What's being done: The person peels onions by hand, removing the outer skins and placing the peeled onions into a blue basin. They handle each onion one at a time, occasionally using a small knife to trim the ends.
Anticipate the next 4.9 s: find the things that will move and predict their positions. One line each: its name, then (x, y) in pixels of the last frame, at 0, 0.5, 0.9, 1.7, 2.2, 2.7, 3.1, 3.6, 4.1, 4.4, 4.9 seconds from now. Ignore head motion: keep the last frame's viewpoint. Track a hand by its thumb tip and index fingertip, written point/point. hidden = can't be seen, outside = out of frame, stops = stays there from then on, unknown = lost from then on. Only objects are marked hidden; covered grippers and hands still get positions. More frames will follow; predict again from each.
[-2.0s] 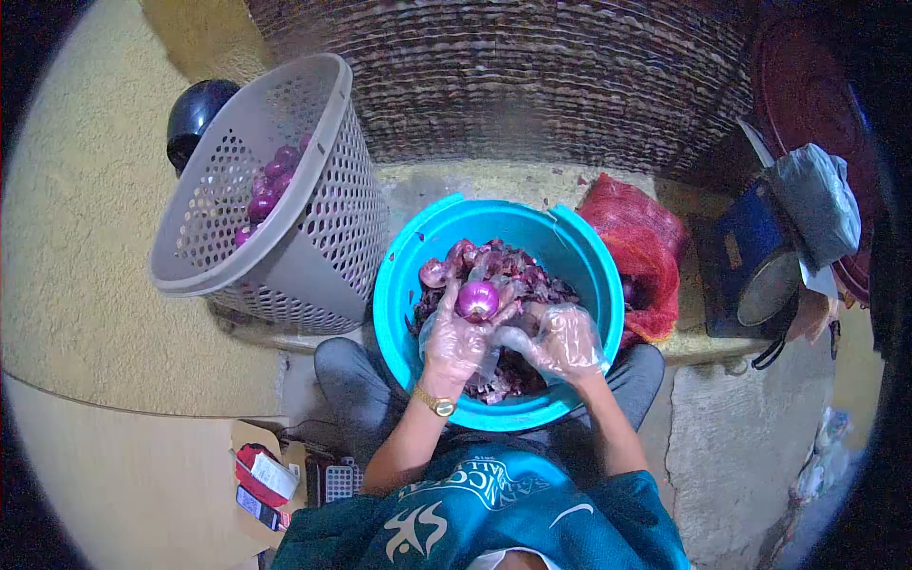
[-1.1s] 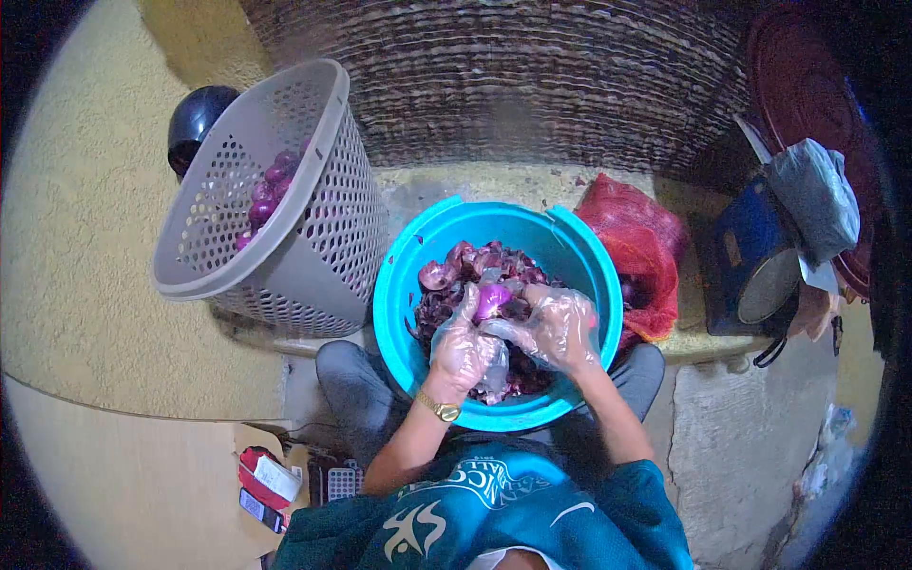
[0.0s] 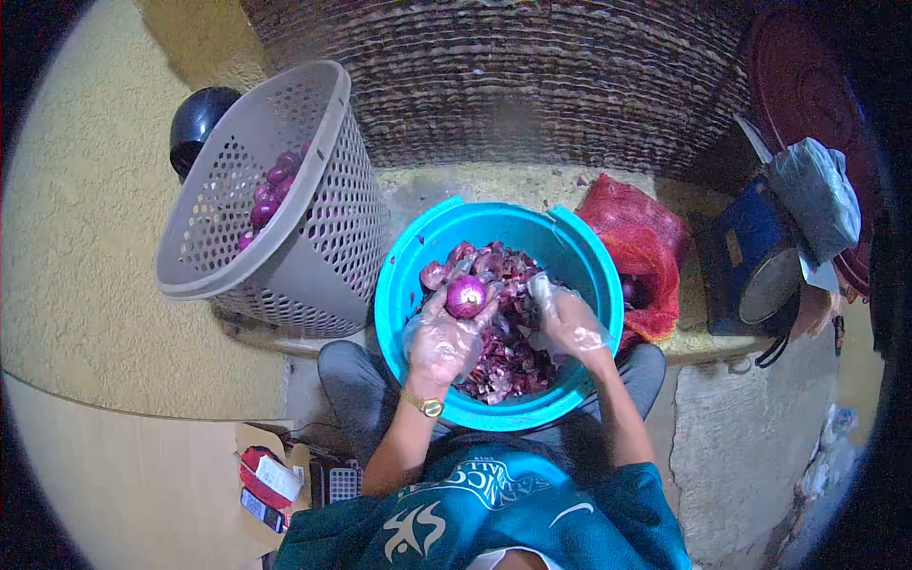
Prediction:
peeled purple onion: (466, 296) (461, 307) (455, 302) (457, 310) (480, 321) stops
small red-handled knife: (528, 302) (542, 298) hidden hidden (518, 300) (511, 310) stops
left hand: (442, 285)/(461, 266) (428, 290)/(458, 274) (427, 292)/(454, 276) (422, 295)/(457, 281) (450, 297)/(488, 292) (456, 298)/(498, 293) (455, 297)/(497, 293) (456, 296)/(494, 291) (466, 301)/(495, 293) (453, 295)/(492, 293) (457, 297)/(493, 294)
right hand: (540, 287)/(542, 300) (512, 316)/(543, 308) (527, 298)/(543, 297) (541, 300)/(548, 274) (486, 340)/(520, 300) (486, 336)/(520, 315) (488, 333)/(522, 321) (487, 341)/(514, 328) (491, 331)/(511, 304) (492, 327)/(524, 301) (488, 330)/(511, 305)

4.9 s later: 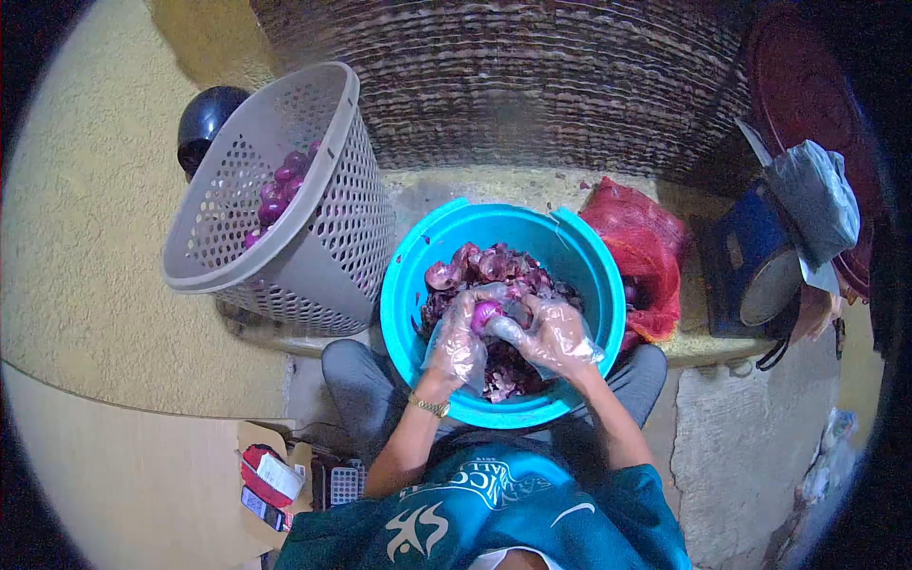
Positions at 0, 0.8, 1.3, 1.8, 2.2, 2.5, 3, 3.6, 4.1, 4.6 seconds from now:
peeled purple onion: (486, 316) (488, 316) (490, 316) (489, 317) (491, 318) (494, 316) (498, 321) stops
left hand: (463, 295)/(497, 293) (465, 291)/(500, 289) (470, 292)/(502, 288) (467, 293)/(500, 288) (466, 292)/(504, 290) (470, 293)/(506, 292) (484, 302)/(514, 293) stops
right hand: (493, 327)/(515, 303) (499, 336)/(519, 321) (502, 318)/(521, 303) (507, 326)/(513, 323) (497, 347)/(514, 338) (500, 346)/(525, 332) (500, 352)/(534, 314) (510, 343)/(539, 314) stops

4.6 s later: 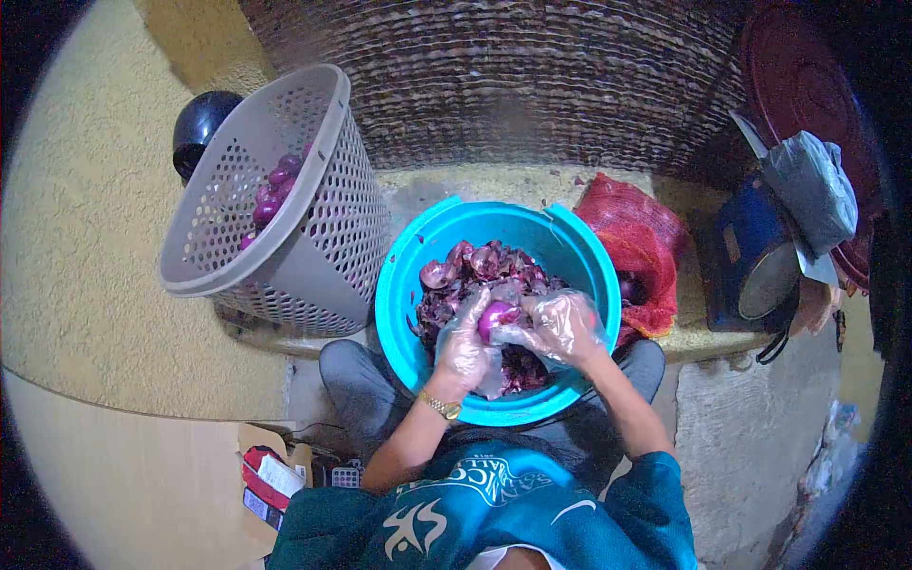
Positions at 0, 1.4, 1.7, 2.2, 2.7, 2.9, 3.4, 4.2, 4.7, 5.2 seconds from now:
peeled purple onion: (497, 321) (480, 305) (470, 299) (454, 311) (472, 321) (477, 326) (475, 326) (478, 326) (472, 322) (470, 312)
small red-handled knife: (523, 311) hidden hidden (542, 301) (518, 309) (511, 308) (510, 313) (510, 312) (522, 312) (530, 310)
left hand: (484, 301)/(500, 286) (462, 286)/(486, 278) (433, 287)/(459, 270) (422, 292)/(451, 278) (438, 292)/(483, 285) (444, 296)/(491, 301) (445, 294)/(488, 307) (444, 294)/(489, 308) (438, 290)/(486, 304) (448, 293)/(474, 289)
right hand: (501, 336)/(528, 313) (484, 322)/(507, 315) (484, 318)/(494, 319) (520, 321)/(553, 305) (493, 344)/(522, 302) (488, 346)/(520, 302) (490, 334)/(514, 307) (489, 334)/(520, 311) (504, 329)/(519, 327) (531, 311)/(552, 298)

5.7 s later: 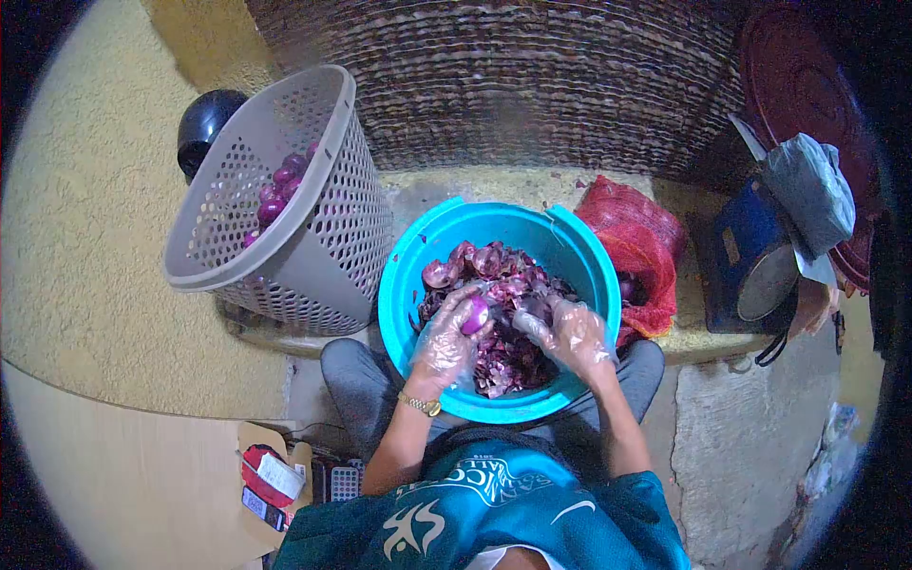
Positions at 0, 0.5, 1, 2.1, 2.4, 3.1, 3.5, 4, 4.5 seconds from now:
peeled purple onion: (472, 313) (467, 311) (462, 308) (455, 291) (453, 286) (469, 292) (467, 285) (466, 280) (441, 249)
small red-handled knife: (539, 306) hidden hidden hidden hidden hidden hidden (545, 353) (551, 356)
left hand: (465, 304)/(472, 286) (481, 305)/(459, 272) (442, 292)/(448, 283) (458, 300)/(453, 292) (457, 297)/(458, 272) (484, 295)/(483, 265) (482, 297)/(476, 269) (463, 268)/(487, 261) (447, 248)/(456, 239)
right hand: (525, 322)/(547, 300) (626, 272)/(632, 262) (637, 293)/(641, 286) (615, 292)/(628, 275) (615, 294)/(633, 280) (630, 292)/(634, 285) (634, 288)/(631, 282) (547, 267)/(523, 279) (557, 284)/(538, 282)

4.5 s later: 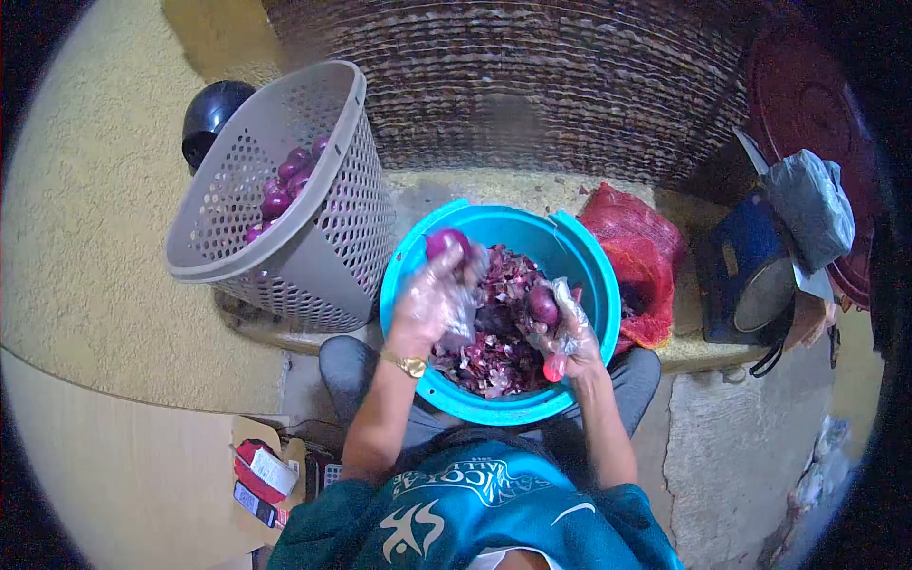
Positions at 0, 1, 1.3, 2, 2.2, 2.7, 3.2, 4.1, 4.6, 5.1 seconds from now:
unpeeled red onion: (543, 304) (505, 302) (495, 304) (465, 293) (466, 291) (478, 297) (484, 301) (491, 304) stops
small red-handled knife: (551, 359) (535, 365) (538, 358) (544, 339) (540, 339) (542, 322) (527, 321) stops
left hand: (454, 249)/(462, 240) (530, 320)/(503, 271) (517, 323)/(493, 283) (487, 309)/(466, 269) (483, 307)/(464, 267) (497, 319)/(474, 272) (501, 325)/(477, 277) (506, 327)/(486, 279) (507, 323)/(491, 279) (513, 322)/(492, 280)
right hand: (560, 288)/(541, 286) (528, 286)/(520, 288) (520, 288)/(521, 288) (559, 296)/(540, 296) (547, 310)/(536, 297) (540, 336)/(537, 308) (528, 351)/(532, 322) (528, 351)/(542, 312) stops

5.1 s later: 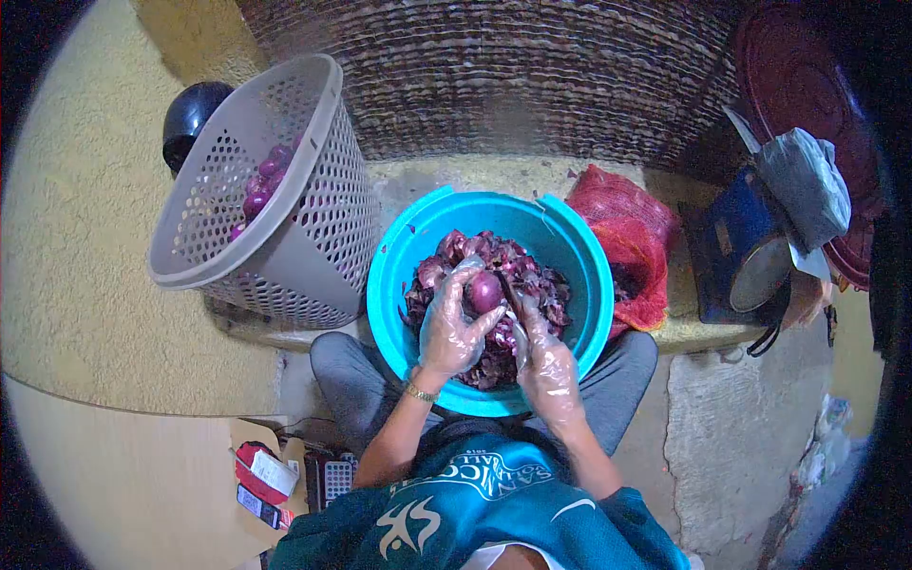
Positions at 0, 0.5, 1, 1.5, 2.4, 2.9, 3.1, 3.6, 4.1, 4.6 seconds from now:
unpeeled red onion: (483, 292) (479, 290) (464, 291) (461, 293) (463, 301) (447, 292) (449, 294) (470, 298) (468, 296) (436, 294)
small red-handled knife: (514, 305) (510, 303) (528, 302) (529, 300) (529, 295) (526, 296) (531, 297) (522, 299) (516, 295) (541, 295)
left hand: (502, 311)/(478, 268) (499, 307)/(474, 267) (477, 295)/(462, 263) (442, 286)/(461, 274) (438, 285)/(468, 274) (454, 294)/(448, 272) (463, 295)/(455, 269) (458, 291)/(470, 271) (474, 296)/(468, 268) (441, 290)/(439, 272)
right hand: (516, 338)/(530, 295) (515, 341)/(527, 300) (534, 328)/(541, 300) (536, 329)/(534, 319) (529, 314)/(527, 306) (525, 315)/(523, 307) (515, 313)/(521, 296) (485, 319)/(502, 293) (490, 305)/(487, 296) (521, 304)/(520, 293)

